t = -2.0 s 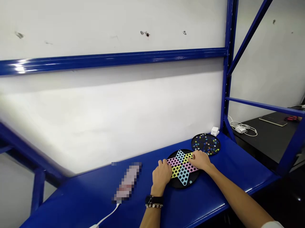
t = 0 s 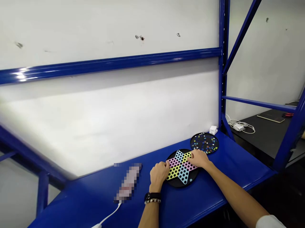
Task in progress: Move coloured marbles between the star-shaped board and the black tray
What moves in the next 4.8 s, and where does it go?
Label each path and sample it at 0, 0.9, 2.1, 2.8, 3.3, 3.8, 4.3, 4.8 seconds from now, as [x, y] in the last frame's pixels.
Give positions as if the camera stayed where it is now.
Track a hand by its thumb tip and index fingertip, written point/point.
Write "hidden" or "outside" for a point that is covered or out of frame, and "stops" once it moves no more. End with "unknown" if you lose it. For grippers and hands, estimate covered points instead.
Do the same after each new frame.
green glass marble: hidden [141, 177] hidden [147, 172] [152, 178] hidden hidden hidden
left hand: [168, 160]/[167, 169] [165, 157]/[165, 167] [141, 170]/[145, 166] [147, 172]/[150, 170] [152, 179]/[155, 178] [138, 194]/[139, 196] [189, 157]/[189, 158] [164, 172]/[165, 170]
right hand: [189, 158]/[193, 159] [189, 157]/[193, 159] [184, 148]/[188, 156] [183, 150]/[187, 157] [183, 150]/[188, 157] [182, 150]/[187, 157] [181, 153]/[185, 162] [186, 148]/[186, 155]

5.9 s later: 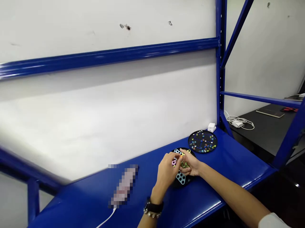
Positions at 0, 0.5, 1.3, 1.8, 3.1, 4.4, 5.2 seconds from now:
left hand: [179, 158]/[179, 158] [172, 159]/[173, 157] [172, 165]/[174, 156] stops
right hand: [179, 150]/[179, 162] [189, 141]/[192, 147] [174, 172]/[171, 158] [174, 170]/[171, 158] [194, 140]/[197, 146] unknown

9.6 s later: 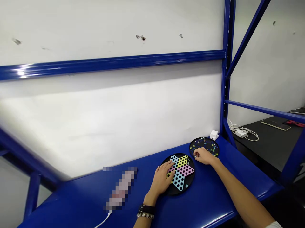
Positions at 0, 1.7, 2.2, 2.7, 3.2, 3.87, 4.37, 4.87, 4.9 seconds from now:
right hand: [197, 158]/[195, 158] [205, 147]/[207, 154] [205, 141]/[204, 138] unknown

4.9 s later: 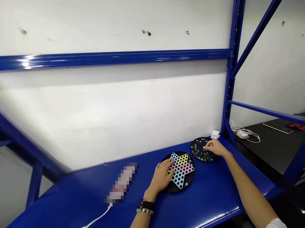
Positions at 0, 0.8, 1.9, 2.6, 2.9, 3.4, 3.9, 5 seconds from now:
light blue glass marble: hidden hidden hidden hidden [207, 150] [191, 161] hidden hidden
right hand: [204, 149]/[207, 151] [189, 160]/[188, 160] [193, 150]/[191, 150] [210, 152]/[207, 150] [208, 151]/[207, 150] [191, 164]/[191, 162] [189, 159]/[189, 161] [197, 150]/[195, 149]

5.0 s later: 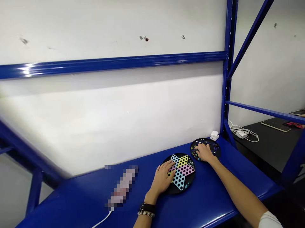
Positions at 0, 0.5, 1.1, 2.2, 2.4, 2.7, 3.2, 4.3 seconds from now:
light blue glass marble: hidden hidden hidden [204, 150] [201, 154] [200, 158] [192, 164] hidden
right hand: [198, 151]/[195, 150] [190, 166]/[189, 166] [192, 160]/[192, 163] [203, 151]/[203, 150] [201, 156]/[200, 155] [201, 160]/[199, 158] [193, 165]/[191, 163] [212, 150]/[212, 151]

